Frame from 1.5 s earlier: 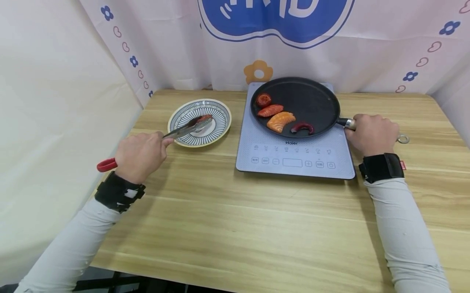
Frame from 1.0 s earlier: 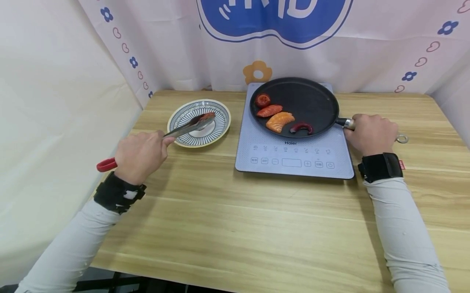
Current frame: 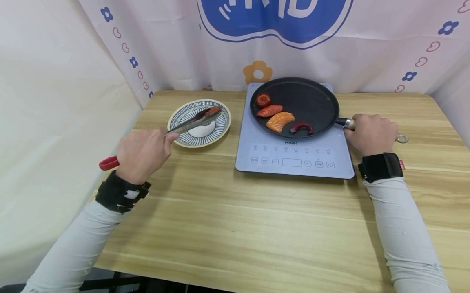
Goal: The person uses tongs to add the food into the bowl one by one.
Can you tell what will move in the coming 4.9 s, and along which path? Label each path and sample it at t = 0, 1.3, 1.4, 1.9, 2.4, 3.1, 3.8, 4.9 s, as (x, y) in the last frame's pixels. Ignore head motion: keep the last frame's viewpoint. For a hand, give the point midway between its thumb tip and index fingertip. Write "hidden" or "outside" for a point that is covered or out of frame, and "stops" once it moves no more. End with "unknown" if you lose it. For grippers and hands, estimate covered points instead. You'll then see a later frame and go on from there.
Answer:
metal tongs with red handle: (171, 132) (178, 127) (179, 126) (186, 124) (194, 123) (208, 121) (222, 119) (238, 117)
reddish chicken wing: (214, 111) (224, 102) (226, 101) (236, 100) (244, 99) (259, 98) (275, 98) (292, 97)
left hand: (163, 140) (172, 131) (173, 131) (179, 131) (187, 129) (200, 128) (217, 128) (232, 124)

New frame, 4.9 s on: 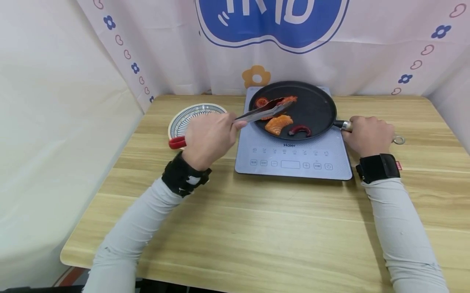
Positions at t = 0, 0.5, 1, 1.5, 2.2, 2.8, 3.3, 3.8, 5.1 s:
metal tongs with red handle: (237, 120) (247, 119) (259, 117) (266, 119) (271, 118) (273, 118) (273, 119) (271, 119) (260, 112)
reddish chicken wing: (289, 100) (297, 102) (305, 104) (312, 107) (311, 107) (310, 107) (309, 107) (306, 111) (306, 111)
left hand: (231, 126) (240, 127) (250, 128) (257, 130) (262, 127) (264, 127) (265, 128) (263, 130) (252, 123)

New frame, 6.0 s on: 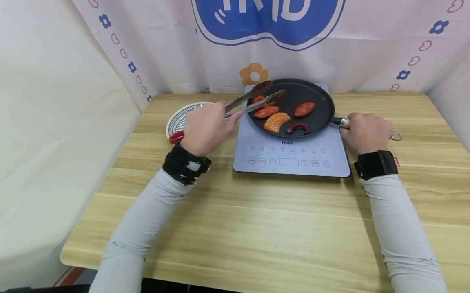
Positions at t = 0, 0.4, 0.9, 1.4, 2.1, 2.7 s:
metal tongs with red handle: (231, 112) (216, 112) (198, 116) (184, 124) (177, 133) (178, 134)
left hand: (225, 119) (210, 120) (192, 124) (179, 131) (172, 141) (174, 143)

